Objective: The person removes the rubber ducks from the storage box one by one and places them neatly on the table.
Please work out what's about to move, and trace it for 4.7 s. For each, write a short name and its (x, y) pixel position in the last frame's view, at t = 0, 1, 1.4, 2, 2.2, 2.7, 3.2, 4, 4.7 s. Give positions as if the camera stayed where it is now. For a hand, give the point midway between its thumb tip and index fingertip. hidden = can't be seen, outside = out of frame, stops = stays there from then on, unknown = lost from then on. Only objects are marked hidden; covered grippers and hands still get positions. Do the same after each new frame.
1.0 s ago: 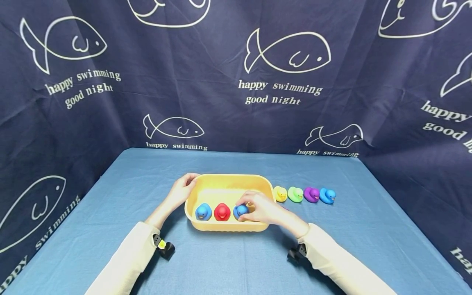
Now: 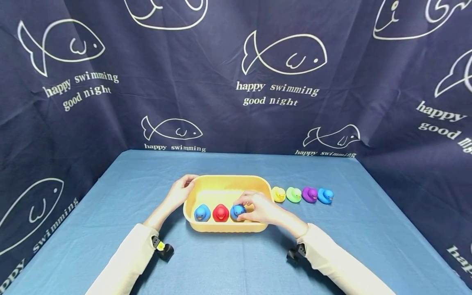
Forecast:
blue rubber duck: (237, 213) (247, 207) (253, 206) (264, 203) (268, 203) (277, 202) (284, 203) (292, 208) (298, 213)
right hand: (240, 214) (250, 209) (257, 207) (269, 205) (272, 204) (281, 205) (290, 206) (299, 207) (304, 212)

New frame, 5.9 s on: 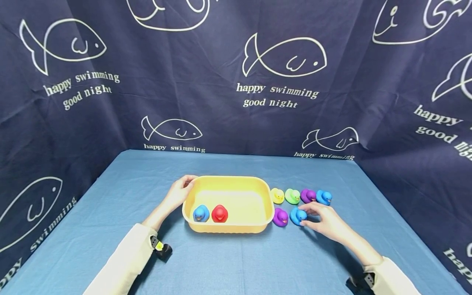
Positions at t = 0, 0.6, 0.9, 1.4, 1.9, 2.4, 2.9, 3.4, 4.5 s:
right hand: (305, 217) (303, 214) (301, 209) (288, 205) (273, 203) (256, 205) (243, 209) (228, 209) (223, 216)

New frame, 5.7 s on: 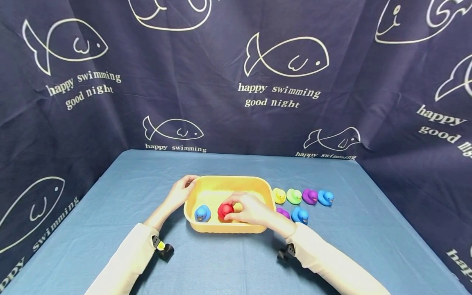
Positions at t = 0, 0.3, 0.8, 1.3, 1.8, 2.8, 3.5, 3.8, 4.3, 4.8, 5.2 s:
red rubber duck: (226, 212) (228, 211) (238, 210) (248, 209) (257, 208) (274, 206) (285, 207) (289, 209) (297, 212) (305, 212) (309, 212)
right hand: (227, 214) (230, 213) (240, 213) (250, 211) (260, 211) (277, 209) (290, 209) (293, 211) (303, 212) (311, 212) (318, 211)

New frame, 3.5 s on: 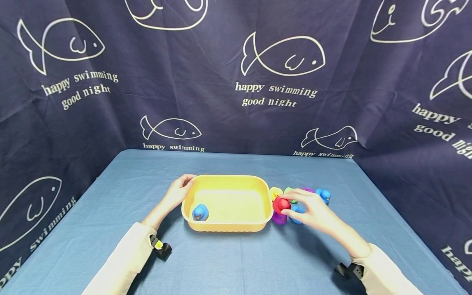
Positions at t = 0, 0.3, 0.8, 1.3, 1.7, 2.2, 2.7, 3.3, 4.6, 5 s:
red rubber duck: (282, 206) (286, 207) (294, 210) (302, 210) (306, 210) (312, 210) (314, 214) stops
right hand: (286, 207) (290, 209) (299, 210) (308, 210) (315, 210) (320, 210) (322, 214) (323, 215) (317, 206) (305, 204)

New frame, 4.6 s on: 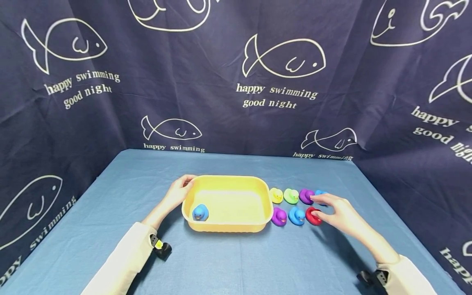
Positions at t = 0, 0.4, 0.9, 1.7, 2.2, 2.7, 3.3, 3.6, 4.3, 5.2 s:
right hand: (317, 207) (305, 205) (286, 203) (261, 205) (247, 206) (232, 209) (216, 209) (209, 209) (202, 211) (204, 217)

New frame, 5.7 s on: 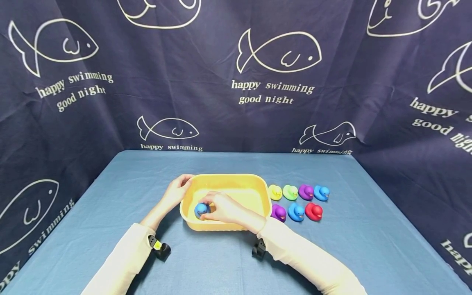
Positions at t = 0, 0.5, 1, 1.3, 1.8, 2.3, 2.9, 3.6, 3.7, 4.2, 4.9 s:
blue rubber duck: (202, 211) (202, 211) (207, 206) (211, 204) (219, 207) (227, 205) (239, 204) (254, 197) (257, 197) (267, 197) (280, 198)
right hand: (203, 213) (203, 214) (208, 208) (211, 205) (220, 208) (229, 208) (241, 205) (257, 198) (260, 197) (271, 198) (285, 199)

